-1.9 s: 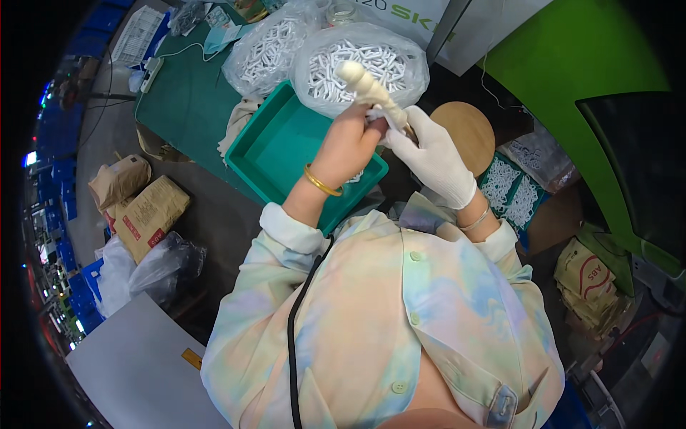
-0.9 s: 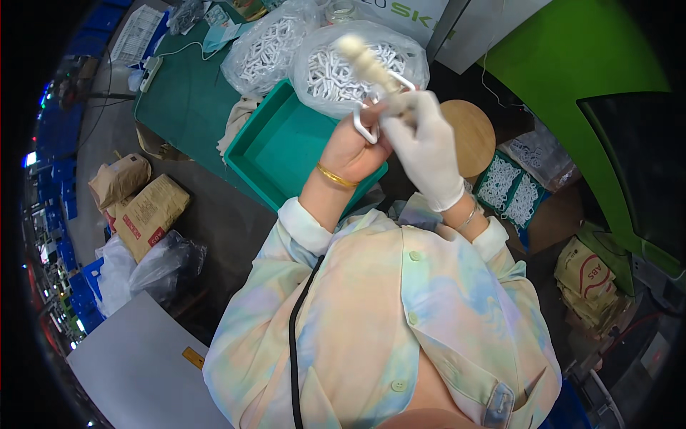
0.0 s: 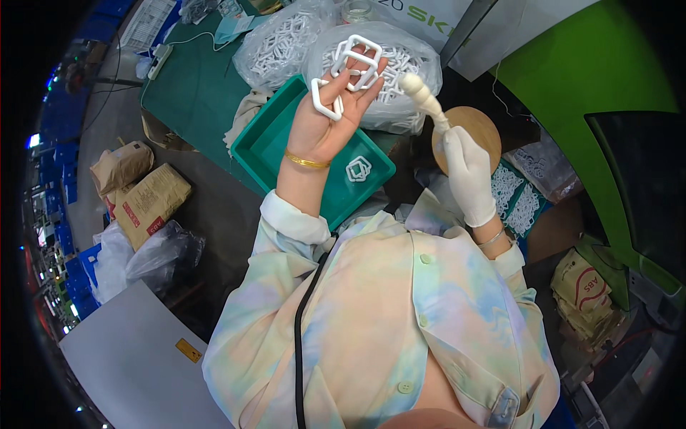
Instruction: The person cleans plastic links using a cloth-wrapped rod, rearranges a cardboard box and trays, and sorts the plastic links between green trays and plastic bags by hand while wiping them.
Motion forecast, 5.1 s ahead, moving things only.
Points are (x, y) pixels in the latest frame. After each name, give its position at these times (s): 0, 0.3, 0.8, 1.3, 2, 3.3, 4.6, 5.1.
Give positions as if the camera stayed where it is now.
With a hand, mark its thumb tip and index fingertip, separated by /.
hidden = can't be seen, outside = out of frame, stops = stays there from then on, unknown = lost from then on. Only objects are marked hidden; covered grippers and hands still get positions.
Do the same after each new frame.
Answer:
cloth-wrapped rod: (428, 104) (456, 94) (465, 95) (438, 99) (406, 114) (386, 80) (457, 87) (414, 29)
small bunch of white plastic links: (348, 75) (348, 46) hidden hidden hidden hidden hidden hidden
small bunch of white plastic links: (358, 168) (358, 168) (358, 168) (363, 170) (375, 102) (394, 115) hidden hidden
clear plastic bag of white links: (377, 77) (377, 77) (377, 77) (377, 77) (377, 77) (377, 77) (377, 77) (364, 65)
left hand: (345, 69)/(359, 48) (348, 47)/(355, 28) (354, 130)/(355, 123) (357, 166)/(354, 155) (378, 106)/(388, 93) (405, 99)/(426, 85) (333, 69)/(314, 33) (320, 54)/(305, 55)
right hand: (449, 134)/(443, 148) (472, 126)/(461, 141) (478, 127)/(467, 140) (455, 128)/(447, 143) (428, 143)/(425, 151) (399, 127)/(407, 117) (463, 106)/(462, 102) (410, 54)/(410, 57)

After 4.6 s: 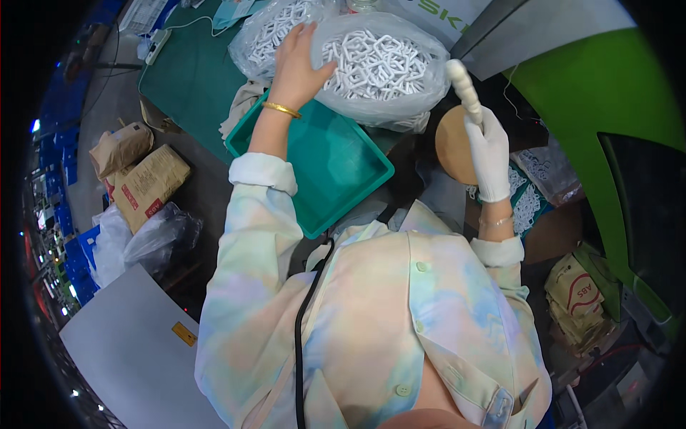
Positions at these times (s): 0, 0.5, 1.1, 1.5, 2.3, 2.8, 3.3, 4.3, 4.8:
cloth-wrapped rod: (466, 91) (425, 22) (441, 26) (436, 21) (444, 24) (449, 30) (429, 4) (429, 58) (429, 58)
left hand: (333, 62)/(313, 23) (320, 44)/(304, 44) (331, 51)/(311, 33) (418, 83)/(414, 65) (373, 85)/(371, 60) (389, 123)/(399, 109) (368, 136)/(371, 123) (390, 79)/(383, 66) (395, 81)/(387, 69)
right hand: (471, 113)/(470, 107) (418, 50)/(418, 51) (438, 55)/(437, 58) (436, 50)/(438, 57) (442, 53)/(442, 58) (455, 56)/(459, 55) (439, 24)/(436, 27) (452, 83)/(444, 83) (450, 85)/(443, 83)

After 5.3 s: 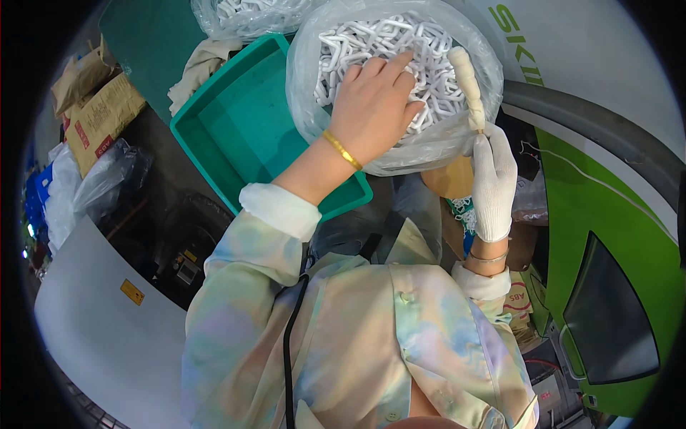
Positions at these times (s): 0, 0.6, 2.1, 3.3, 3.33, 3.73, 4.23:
cloth-wrapped rod: (469, 89) (416, 5) hidden hidden hidden hidden hidden
brown cardboard box: hidden hidden (471, 260) (452, 221) (449, 221) (446, 219) (442, 219)
handful of white plastic links: hidden hidden hidden (508, 172) (505, 172) (501, 176) (488, 191)
left hand: (415, 105)/(410, 86) (275, 124)/(257, 100) (206, 198)/(211, 185) (449, 242)/(451, 239) (449, 243)/(451, 240) (447, 241)/(450, 238) (443, 239)/(447, 235)
right hand: (482, 139)/(473, 128) (428, 70)/(426, 43) (421, 263)/(417, 259) (510, 178)/(513, 172) (509, 179)/(513, 174) (504, 172)/(510, 166) (486, 191)/(491, 184)

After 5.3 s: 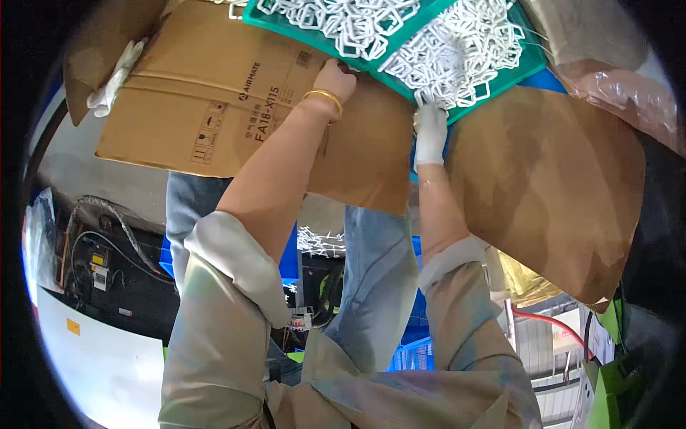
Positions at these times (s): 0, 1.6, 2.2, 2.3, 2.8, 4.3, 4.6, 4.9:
brown cardboard box: (257, 113) (240, 120) (250, 115) (245, 111) (223, 123) (237, 120) (255, 117) (250, 121)
handful of white plastic links: (420, 107) hidden (449, 129) hidden hidden hidden hidden hidden
white plastic link: hidden hidden hidden (398, 107) (371, 99) (369, 81) (393, 92) hidden
left hand: (339, 75)/(335, 64) (390, 168)/(393, 143) (397, 180)/(395, 154) (393, 178)/(390, 151) (390, 169)/(390, 141) (363, 200)/(370, 173) (371, 197)/(378, 172) (366, 198)/(371, 175)
right hand: (413, 101)/(408, 99) (396, 92)/(406, 85) (452, 126)/(445, 121) (427, 122)/(421, 117) (389, 102)/(390, 99) (383, 77)/(392, 77) (387, 90)/(386, 88) (379, 95)/(375, 90)

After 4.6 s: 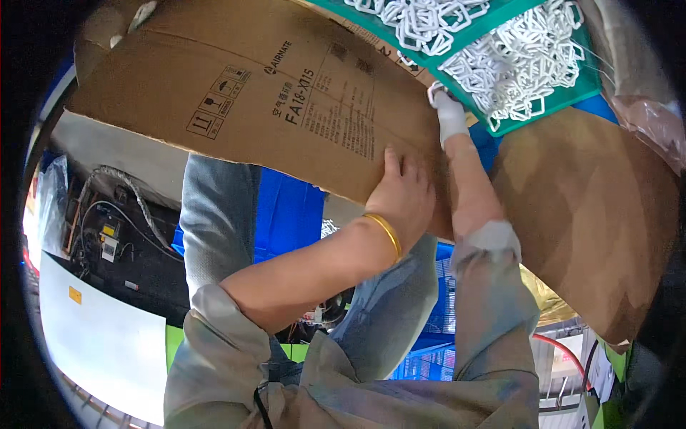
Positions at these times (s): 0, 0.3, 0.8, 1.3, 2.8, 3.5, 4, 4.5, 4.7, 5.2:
brown cardboard box: (287, 103) (280, 107) (278, 104) (323, 109) (178, 60) (185, 54) (200, 56) (228, 45) stops
white plastic link: (407, 58) (407, 58) (396, 50) (448, 128) hidden hidden hidden hidden hidden hidden
left hand: (412, 210)/(422, 182) (406, 210)/(414, 185) (407, 226)/(423, 191) (414, 202)/(425, 180) (156, 74)/(155, 55) (177, 68)/(173, 54) (186, 65)/(180, 54) (188, 80)/(185, 58) (187, 73)/(186, 51) (193, 68)/(191, 46)
right hand: (431, 90)/(430, 89) (428, 95)/(423, 90) (401, 51)/(407, 56) (451, 125)/(442, 127) outside outside outside unknown

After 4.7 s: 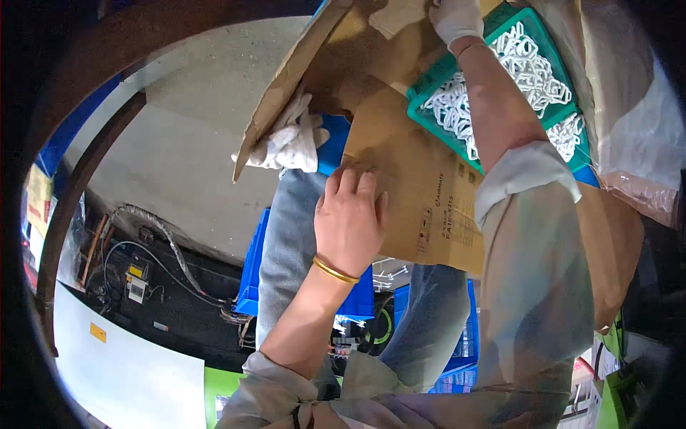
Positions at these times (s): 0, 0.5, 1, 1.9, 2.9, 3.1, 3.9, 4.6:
green tray of white links: (565, 137) (565, 137) (565, 137) (565, 137) (539, 179) (550, 213) hidden (119, 419)
brown cardboard box: (416, 184) (414, 187) (415, 185) (413, 189) (442, 217) stops
left hand: (377, 197)/(369, 174) (384, 196)/(376, 173) (390, 191)/(382, 169) (387, 192)/(379, 170) (488, 217)/(468, 197) (509, 222)/(483, 204) outside (172, 404)/(166, 380)
right hand: outside outside (432, 27)/(437, 21) (442, 53)/(448, 48) (508, 194)/(500, 189) (507, 215)/(500, 205) outside/(536, 417) unknown

